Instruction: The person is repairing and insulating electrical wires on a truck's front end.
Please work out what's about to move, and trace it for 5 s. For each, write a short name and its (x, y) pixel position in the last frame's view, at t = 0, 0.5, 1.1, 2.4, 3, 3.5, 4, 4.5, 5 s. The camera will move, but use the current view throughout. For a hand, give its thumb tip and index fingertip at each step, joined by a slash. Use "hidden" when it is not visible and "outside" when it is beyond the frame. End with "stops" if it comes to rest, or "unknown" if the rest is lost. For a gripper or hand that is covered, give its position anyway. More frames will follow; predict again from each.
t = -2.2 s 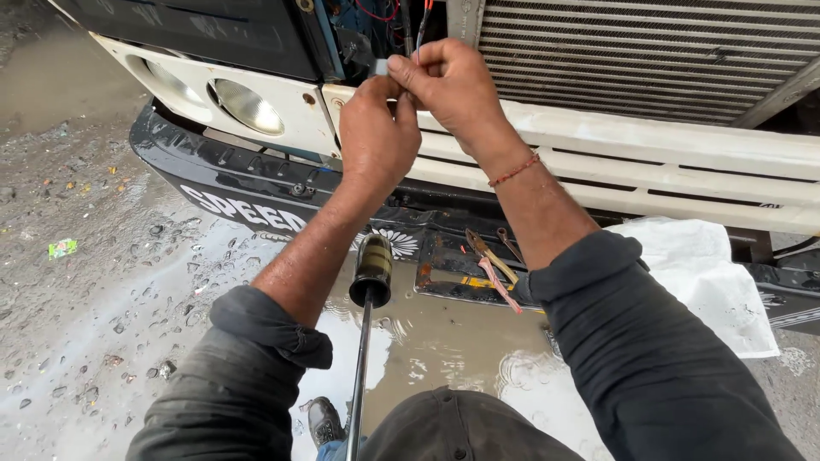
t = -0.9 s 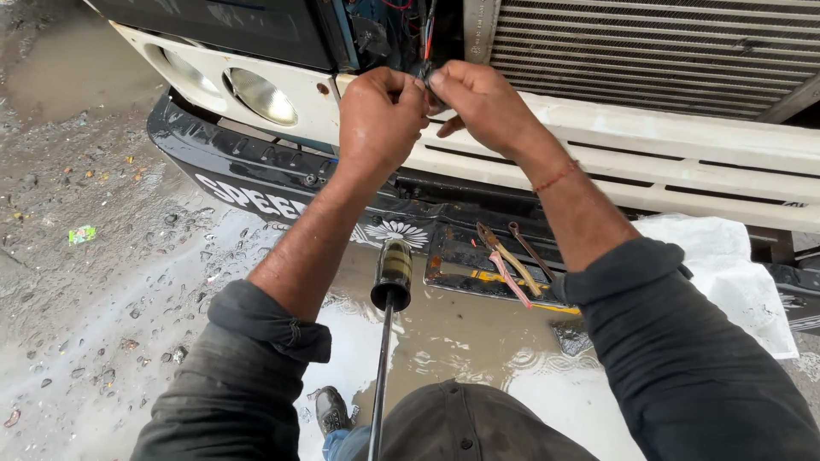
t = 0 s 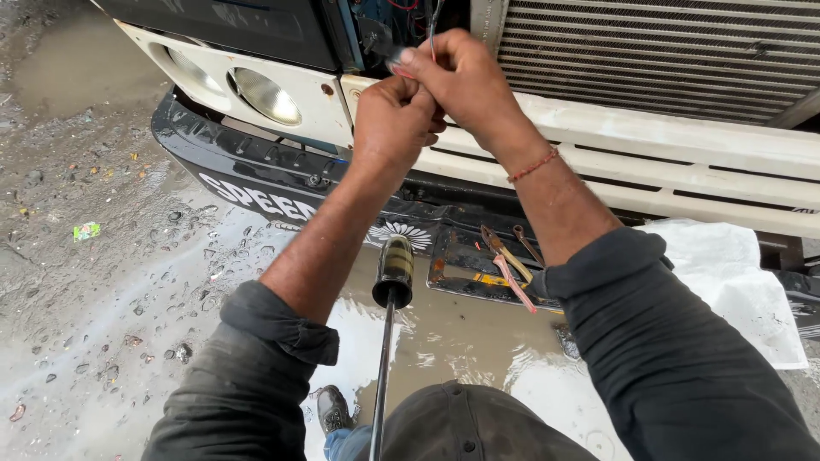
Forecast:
black electrical tape roll: (391, 54) (454, 79) (402, 64) (416, 158) (458, 108) (474, 94) (462, 73) hidden hidden
red and grey wire pair: (433, 32) (431, 50) (432, 36) (440, 36) (442, 29) (440, 14) (439, 19) (454, 25) (457, 1)
left hand: (430, 83)/(436, 104) (416, 83)/(409, 93) (420, 83)/(418, 99) (432, 51)/(436, 66) (439, 52)/(435, 75) (423, 43)/(423, 32) (440, 61)/(445, 67) (428, 65)/(431, 69) (473, 15)/(463, 41)
right hand: (412, 58)/(420, 67) (465, 55)/(460, 82) (417, 69)/(417, 90) (434, 154)/(392, 147) (446, 61)/(435, 63) (453, 45)/(439, 51) (444, 19)/(435, 26) (465, 39)/(465, 42) (473, 52)/(483, 58)

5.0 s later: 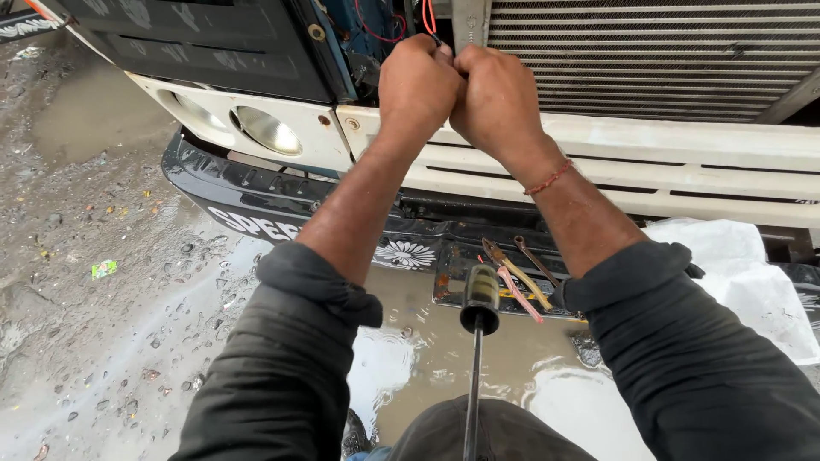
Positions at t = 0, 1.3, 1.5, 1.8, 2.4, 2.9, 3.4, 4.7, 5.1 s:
black electrical tape roll: hidden hidden (494, 125) (463, 106) (454, 104) (440, 128) (432, 139) (416, 109) (422, 106)
red and grey wire pair: (432, 32) (435, 62) (425, 66) (422, 59) (415, 56) (412, 64) (389, 65) (405, 69) (405, 71)
left hand: (448, 44)/(441, 67) (412, 95)/(422, 102) (416, 98)/(419, 89) (419, 96)/(427, 91) (424, 90)/(419, 98) (402, 91)/(407, 99) (387, 99)/(391, 111) (398, 107)/(403, 108) (396, 104)/(402, 112)
right hand: (451, 77)/(460, 82) (462, 79)/(464, 78) (475, 92)/(475, 63) (435, 143)/(464, 53) (435, 121)/(451, 83) (442, 122)/(432, 102) (438, 150)/(417, 130) (416, 106)/(422, 109) (425, 95)/(430, 106)

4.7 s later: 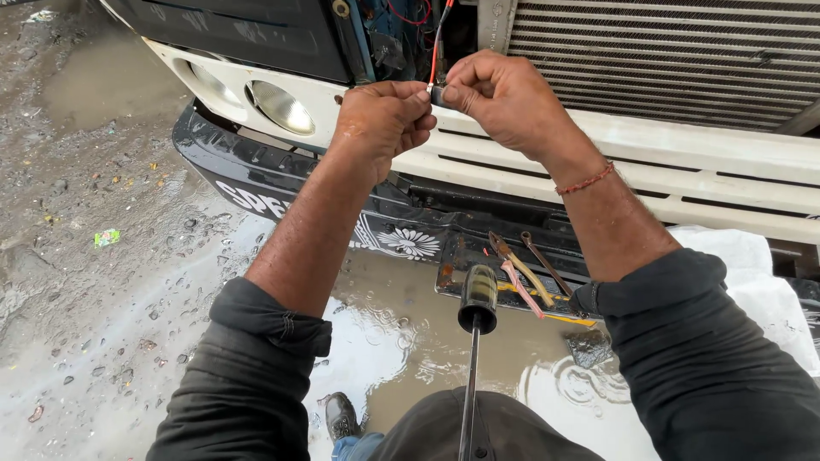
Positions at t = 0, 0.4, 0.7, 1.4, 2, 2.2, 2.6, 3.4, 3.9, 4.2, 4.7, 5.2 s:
black electrical tape roll: (445, 96) (451, 93) (454, 94) (386, 57) (396, 53) (398, 51) (414, 76) (437, 106) (444, 103) (445, 92) (397, 63) (394, 78)
red and grey wire pair: (436, 54) (436, 55) (430, 55) (434, 7) (441, 11) (446, 7) outside (431, 56) (431, 51) (425, 45) (422, 47) (420, 49)
left hand: (426, 92)/(430, 95) (424, 89)/(430, 99) (416, 91)/(422, 98) (396, 88)/(405, 89) (403, 89)/(408, 92) (407, 91)/(410, 97) (417, 94)/(418, 100) (408, 94)/(406, 104) (416, 95)/(417, 99) (411, 94)/(411, 100) (420, 92)/(423, 100) (415, 81)/(418, 102)
right hand: (445, 93)/(450, 96) (455, 81)/(459, 93) (453, 71)/(461, 90) (405, 74)/(410, 57) (408, 70)/(418, 62) (402, 66)/(418, 61) (400, 55)/(423, 55) (442, 86)/(439, 96) (454, 88)/(454, 103) (451, 70)/(451, 96) (405, 50)/(405, 41) (427, 84)/(417, 69)

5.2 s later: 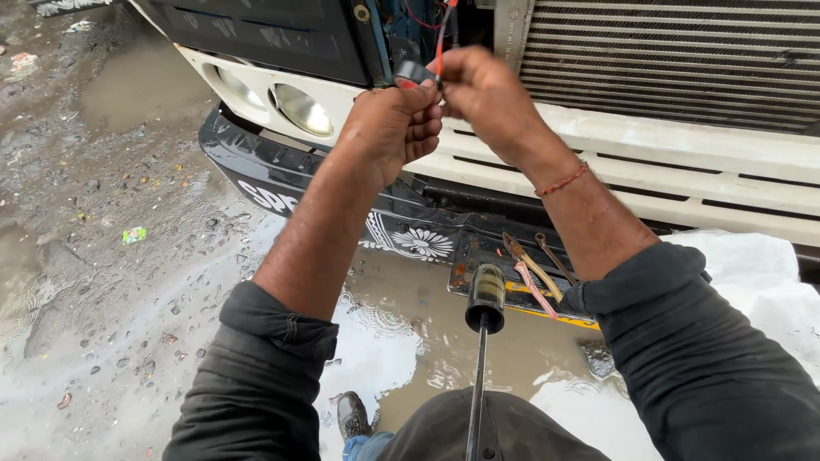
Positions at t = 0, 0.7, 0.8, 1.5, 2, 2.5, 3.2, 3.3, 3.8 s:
black electrical tape roll: (414, 77) (444, 59) (422, 55) (466, 90) (433, 52) (438, 73) (463, 108) (462, 106) (515, 111)
red and grey wire pair: (439, 49) (454, 23) (452, 16) (457, 49) (456, 18) (450, 43) (454, 53) (455, 53) (471, 55)
left hand: (434, 80)/(437, 101) (441, 89)/(435, 94) (448, 89)/(441, 95) (427, 84)/(423, 96) (439, 89)/(437, 84) (426, 81)/(420, 87) (455, 72)/(446, 86) (453, 65)/(447, 84) (466, 76)/(467, 91)
right hand: (446, 84)/(436, 68) (468, 70)/(458, 62) (445, 68)/(449, 46) (471, 75)/(471, 89) (456, 78)/(446, 44) (443, 91)/(432, 81) (439, 125)/(454, 79) (437, 120)/(459, 88) (501, 150)/(481, 126)

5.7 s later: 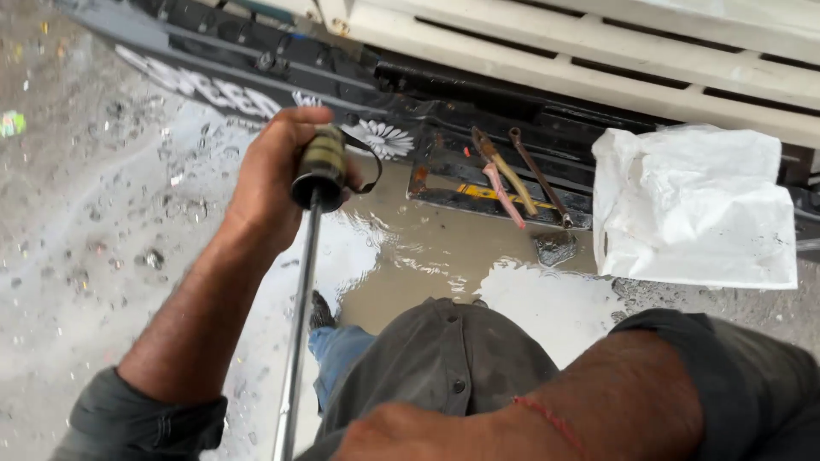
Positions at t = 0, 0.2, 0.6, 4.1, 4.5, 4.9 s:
umbrella with metal shaft and striped handle: (320, 169) (337, 191) (322, 241) hidden hidden hidden
left hand: (307, 126)/(336, 125) (329, 183)/(353, 145) (406, 233)/(385, 204) unknown

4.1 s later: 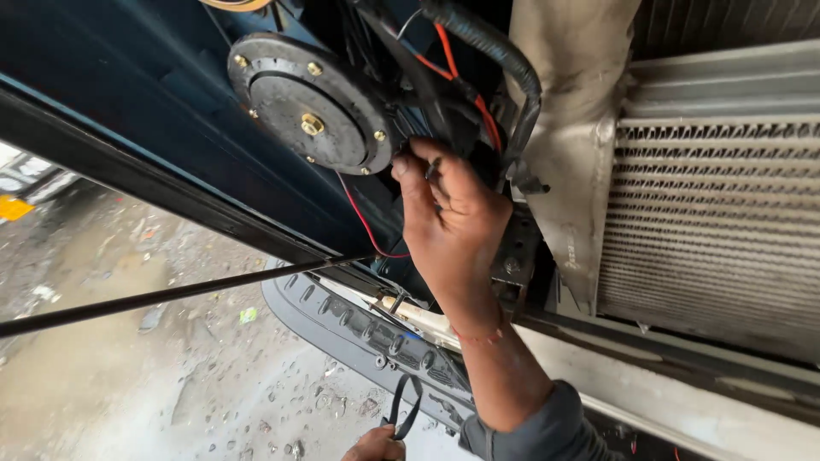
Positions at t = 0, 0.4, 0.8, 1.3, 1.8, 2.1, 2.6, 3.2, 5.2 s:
red and grey wire pair: (448, 109) (425, 128) (440, 139) (421, 184) (405, 162) (438, 155) (427, 160) hidden (414, 148)
umbrella with metal shaft and striped handle: hidden hidden hidden outside outside outside outside outside (488, 453)
right hand: (403, 160)/(409, 145) (370, 200)/(375, 184) (383, 199)/(377, 177) (388, 171)/(386, 160) (381, 180)/(377, 170) (396, 173)/(390, 159) (367, 171)/(366, 174) (367, 186)/(364, 181) (368, 177)/(365, 185)

